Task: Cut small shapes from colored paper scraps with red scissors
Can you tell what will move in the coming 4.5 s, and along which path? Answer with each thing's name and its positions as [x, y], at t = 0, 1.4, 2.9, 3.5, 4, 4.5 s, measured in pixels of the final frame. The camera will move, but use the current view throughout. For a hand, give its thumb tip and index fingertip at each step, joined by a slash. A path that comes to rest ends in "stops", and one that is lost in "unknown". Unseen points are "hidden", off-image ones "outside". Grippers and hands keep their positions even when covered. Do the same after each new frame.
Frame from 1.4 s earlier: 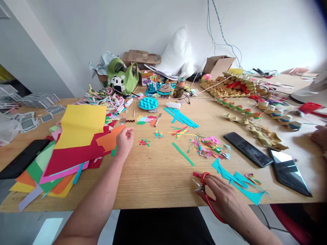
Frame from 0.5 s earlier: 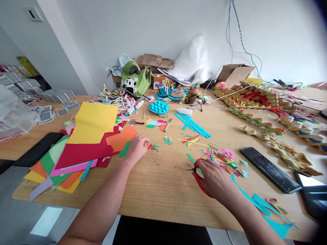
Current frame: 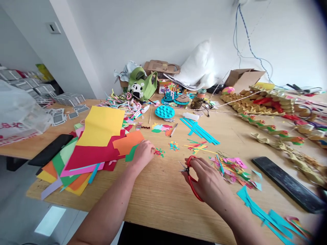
red scissors: [189, 174] hidden [201, 143] [208, 144] [216, 148] [219, 148]
yellow paper sheet: [102, 125] hidden [159, 129] [161, 131] [162, 126] [171, 135]

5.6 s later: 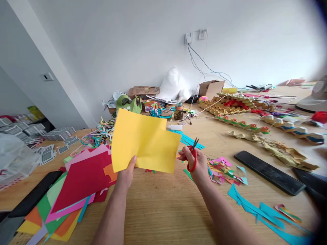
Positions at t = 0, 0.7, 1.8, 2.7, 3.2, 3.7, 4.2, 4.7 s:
red scissors: [193, 151] [172, 169] [173, 168] stops
yellow paper sheet: hidden [127, 140] [131, 141] [131, 142] [133, 141] stops
right hand: [183, 147]/[182, 153] [162, 163]/[162, 173] [162, 160]/[164, 171] [162, 160]/[166, 172] [163, 159]/[167, 171] stops

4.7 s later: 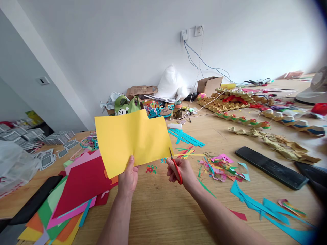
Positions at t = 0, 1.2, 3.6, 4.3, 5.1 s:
red scissors: [176, 167] [177, 165] [179, 162] stops
right hand: [164, 158]/[168, 170] [166, 157]/[168, 169] [169, 154]/[170, 166] [168, 154]/[171, 166] [170, 153]/[172, 166]

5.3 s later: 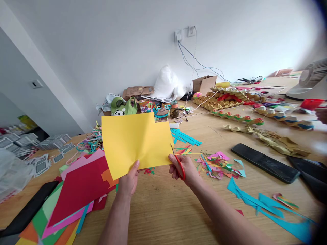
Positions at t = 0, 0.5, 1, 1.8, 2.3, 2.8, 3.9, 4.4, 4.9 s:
red scissors: [178, 161] [179, 160] [180, 160] [180, 159] [180, 159] [181, 158] [182, 157] stops
yellow paper sheet: [137, 143] [137, 144] [140, 144] [141, 145] [142, 145] [142, 146] [144, 146] stops
right hand: [167, 154]/[171, 167] [169, 152]/[169, 166] [171, 151]/[169, 164] [169, 152]/[170, 164] [170, 152]/[171, 165] [172, 150]/[169, 163] [171, 151]/[170, 162] [173, 150]/[168, 156] [175, 150]/[168, 159]

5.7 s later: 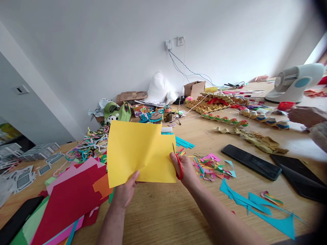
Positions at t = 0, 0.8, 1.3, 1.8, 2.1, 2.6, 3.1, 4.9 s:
red scissors: [178, 160] [179, 158] [179, 158] [180, 156] [180, 156] [181, 155] [182, 155] [208, 149]
yellow paper sheet: [141, 153] [142, 154] [143, 153] [144, 154] [144, 154] [145, 155] [146, 156] [73, 180]
left hand: [137, 170]/[130, 157] [137, 170]/[129, 156] [138, 171]/[131, 157] [138, 172]/[132, 157] [139, 172]/[133, 157] [139, 172]/[134, 157] [139, 173]/[135, 158] [84, 196]/[71, 190]
right hand: [169, 153]/[164, 163] [169, 152]/[165, 161] [171, 151]/[166, 162] [173, 152]/[168, 161] [172, 151]/[168, 162] [174, 151]/[169, 161] [173, 150]/[175, 163] [204, 138]/[196, 147]

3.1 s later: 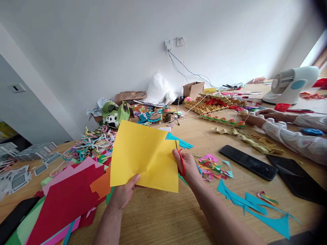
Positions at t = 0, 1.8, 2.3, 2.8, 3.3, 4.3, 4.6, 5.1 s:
red scissors: [180, 156] [205, 150] [185, 147] [182, 161] [181, 161] [175, 153] [170, 152] [168, 158]
yellow paper sheet: [144, 156] [70, 180] [80, 189] [91, 198] [89, 200] [99, 190] stops
yellow paper strip: hidden [184, 167] [181, 165] [177, 170] [177, 169] [166, 160] [158, 155] [153, 158]
left hand: [137, 173]/[133, 159] [81, 197]/[68, 190] unknown
right hand: [171, 150]/[173, 163] [202, 139]/[194, 147] [182, 148]/[183, 150] [183, 162]/[181, 163] [182, 162]/[179, 162] [176, 155]/[175, 156] [171, 153]/[169, 153] [165, 159]/[165, 158]

